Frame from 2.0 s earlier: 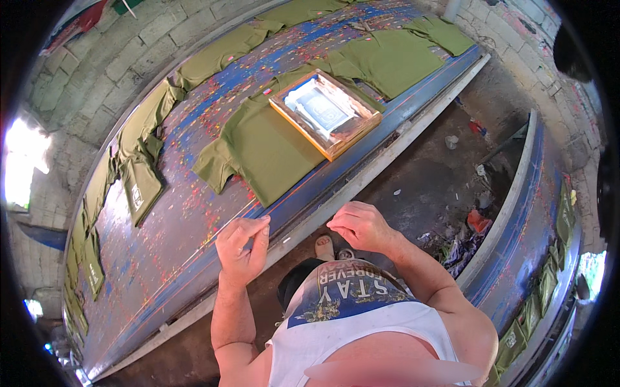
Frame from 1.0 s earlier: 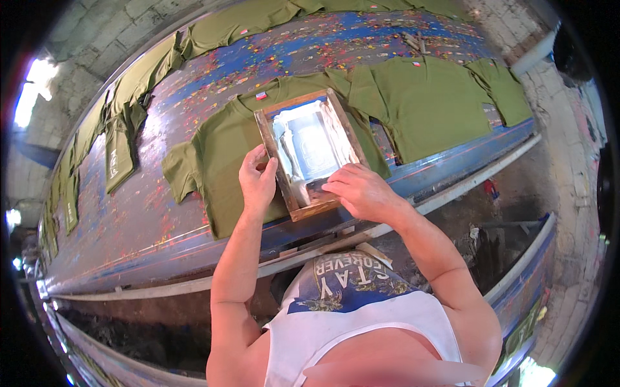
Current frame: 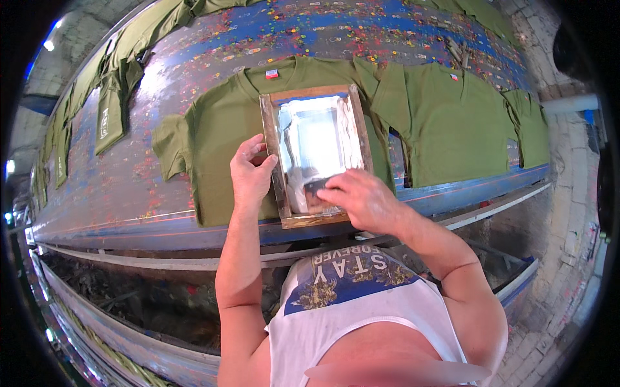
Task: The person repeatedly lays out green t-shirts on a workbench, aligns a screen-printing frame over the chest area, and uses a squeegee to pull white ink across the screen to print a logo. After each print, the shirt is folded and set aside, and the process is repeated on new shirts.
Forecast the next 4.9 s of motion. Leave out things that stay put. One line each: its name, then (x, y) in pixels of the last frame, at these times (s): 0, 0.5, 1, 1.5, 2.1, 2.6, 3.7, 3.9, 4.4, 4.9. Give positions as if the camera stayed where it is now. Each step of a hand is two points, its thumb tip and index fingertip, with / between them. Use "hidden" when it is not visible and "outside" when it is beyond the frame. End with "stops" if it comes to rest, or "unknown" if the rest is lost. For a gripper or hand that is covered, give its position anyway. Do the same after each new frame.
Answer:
wooden screen-printing frame: (316, 155) (319, 157) (316, 156) (319, 154) (321, 149) (433, 147) (480, 138) (479, 137) (480, 139) (486, 139)
small squeegee: (323, 193) (316, 115) (320, 184) (327, 211) (330, 217) (415, 206) (477, 183) (477, 182) (477, 183) (487, 178)
left hand: (274, 157)/(262, 137) (275, 158)/(264, 138) (273, 155)/(263, 138) (282, 172)/(272, 150) (281, 185)/(278, 172) (370, 173)/(369, 155) (450, 159)/(454, 152) (449, 159)/(453, 153) (447, 159)/(451, 154) (447, 154)/(448, 144)
right hand: (345, 201)/(325, 194) (336, 115)/(320, 109) (343, 193)/(324, 184) (338, 229)/(330, 211) (369, 183)/(372, 159) (448, 180)/(447, 158) (492, 166)/(493, 152) (492, 165)/(492, 151) (490, 166)/(491, 151) (488, 192)/(490, 180)

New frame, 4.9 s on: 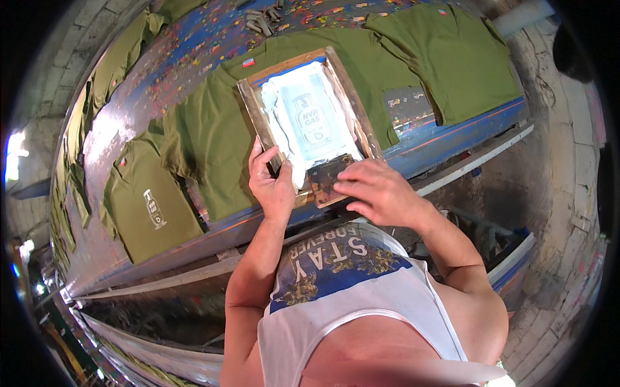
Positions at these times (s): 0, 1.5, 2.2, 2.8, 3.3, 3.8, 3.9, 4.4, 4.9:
wooden screen-printing frame: (308, 123) (309, 128) (303, 125) (304, 107) (313, 131) stops
small squeegee: (332, 180) (295, 84) (322, 169) (320, 162) (338, 182) stops
left hand: (285, 159)/(276, 148) (273, 142)/(251, 124) (269, 145)/(249, 128) (270, 137)/(252, 125) (223, 179)/(214, 168) (195, 290)/(187, 287) (194, 290)/(185, 287) (164, 286)/(158, 279) (173, 257)/(163, 245)
right hand: (357, 195)/(345, 178) (314, 83)/(293, 78) (340, 175)/(322, 169) (328, 210)/(317, 203) (299, 240)/(279, 249) (238, 322)/(235, 320) (235, 320)/(232, 316) (199, 266)/(178, 272) (223, 233)/(213, 229)

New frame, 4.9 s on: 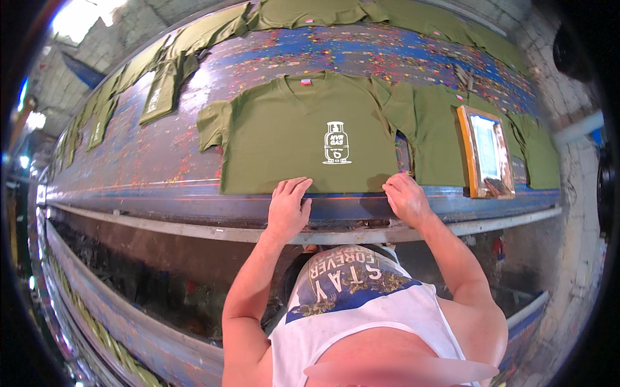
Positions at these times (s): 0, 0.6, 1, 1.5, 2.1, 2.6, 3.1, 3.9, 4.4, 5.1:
olive green t-shirt: (308, 135) (313, 111) (319, 103) (274, 101) (283, 91) (281, 23) (286, 53) stops
left hand: (307, 201)/(308, 181) (281, 126)/(290, 110) (288, 75)/(300, 54) (203, 39)/(217, 25) (212, 24)/(216, 26) (240, 46)/(240, 38) (253, 95)/(251, 83) (256, 116)/(244, 104) (243, 136)/(228, 127) (254, 151)/(232, 149)
right hand: (388, 197)/(385, 188) (383, 181)/(369, 172) (342, 167)/(348, 152) (312, 125)/(325, 119) (318, 11)/(327, 2) (322, 29)/(317, 28) (322, 89)/(318, 85) (330, 152)/(330, 139) (377, 192)/(374, 185) (496, 201)/(501, 200)

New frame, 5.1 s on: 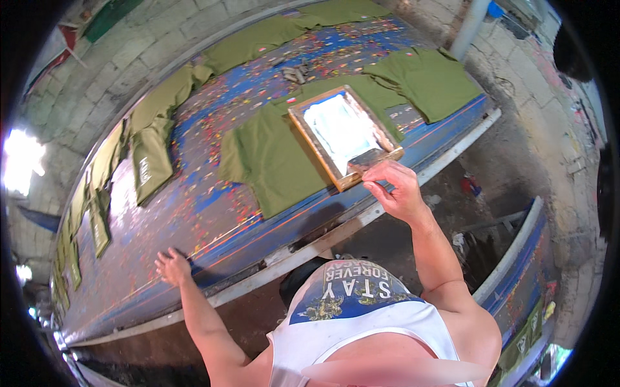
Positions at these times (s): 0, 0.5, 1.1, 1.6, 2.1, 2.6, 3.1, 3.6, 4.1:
wooden screen-printing frame: (344, 134) (344, 134) (347, 132) (344, 132) (346, 132) (346, 132) (346, 134) (347, 129) (348, 121)
small squeegee: (368, 162) (366, 163) (328, 128) (357, 152) (326, 118) (355, 148) (331, 131) (364, 168) (370, 177)
left hand: (170, 248)/(158, 253) (202, 223)/(190, 217) (306, 162)/(295, 156) (309, 165)/(298, 159) (313, 165)/(301, 158) (313, 163)/(302, 156) (310, 163)/(298, 157) (317, 165)/(303, 152) (324, 168)/(320, 156)
right hand: (367, 183)/(369, 179) (386, 165)/(372, 156) (346, 120)/(335, 121) (371, 154)/(357, 148) (347, 116)/(333, 113) (371, 141)/(359, 141) (349, 124)/(335, 124) (379, 174)/(365, 168) (388, 136)/(384, 122)

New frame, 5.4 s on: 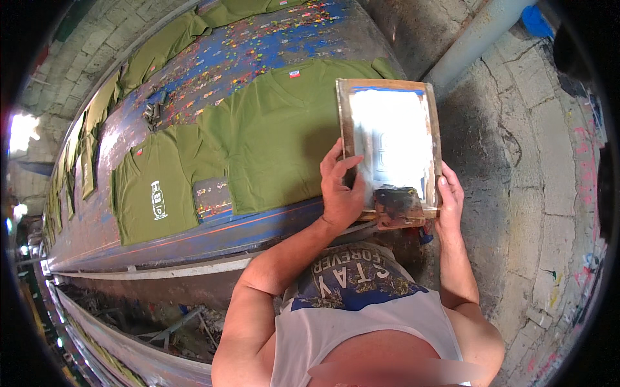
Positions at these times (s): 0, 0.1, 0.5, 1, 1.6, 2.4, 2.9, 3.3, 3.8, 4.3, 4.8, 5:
wooden screen-printing frame: (389, 148) (377, 143) (350, 136) (348, 137) (352, 134) (350, 135) (349, 136) (349, 137) (346, 135) (343, 141) stops
small squeegee: (399, 207) (389, 203) (365, 192) (362, 190) (361, 189) (363, 183) (340, 114) (340, 122) (354, 183) (339, 180) (361, 187) (361, 187)
left hand: (357, 174)/(358, 157) (347, 173)/(349, 157) (320, 167)/(321, 158) (317, 166)/(317, 160) (315, 167)/(314, 164) (307, 160)/(292, 141) (310, 160)/(293, 138) (309, 160)/(292, 138) (307, 157)/(290, 135) (283, 164)/(275, 149) (172, 224)/(167, 217) (156, 237)/(148, 228)
right hand: (438, 176)/(435, 160) (429, 172)/(426, 156) (394, 161)/(398, 142) (388, 161)/(394, 141) (385, 188)/(384, 168) (378, 193)/(363, 182) (357, 116)/(342, 108) (356, 125)/(339, 119) (367, 193)/(355, 183) (332, 205)/(327, 200) (218, 250)/(211, 240) (209, 230)/(204, 222)

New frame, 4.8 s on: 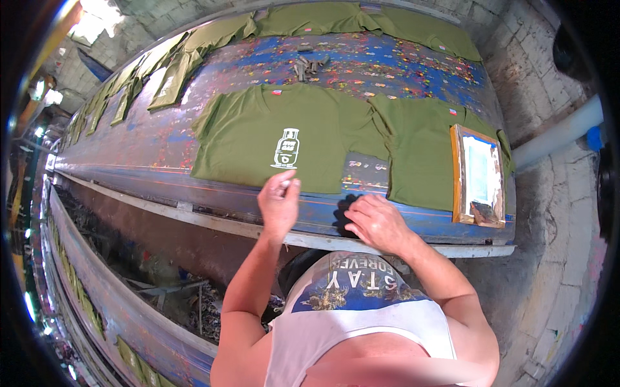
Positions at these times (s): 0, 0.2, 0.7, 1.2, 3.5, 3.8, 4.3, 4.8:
olive green t-shirt: (276, 135) (276, 135) (275, 136) (300, 133) (243, 70) stops
left hand: (297, 182)/(293, 173) (258, 188)/(253, 174) (252, 179)/(251, 164) (258, 105)/(265, 86) (212, 98)/(212, 91) (214, 111)/(208, 98) (212, 122)/(203, 114) (211, 153)/(201, 142)
right hand: (353, 228)/(353, 216) (338, 206)/(336, 195) (339, 168)/(333, 163) (321, 191)/(318, 179) (269, 89)/(263, 86) (267, 112)/(264, 107) (262, 165)/(260, 157) (316, 227)/(313, 220)

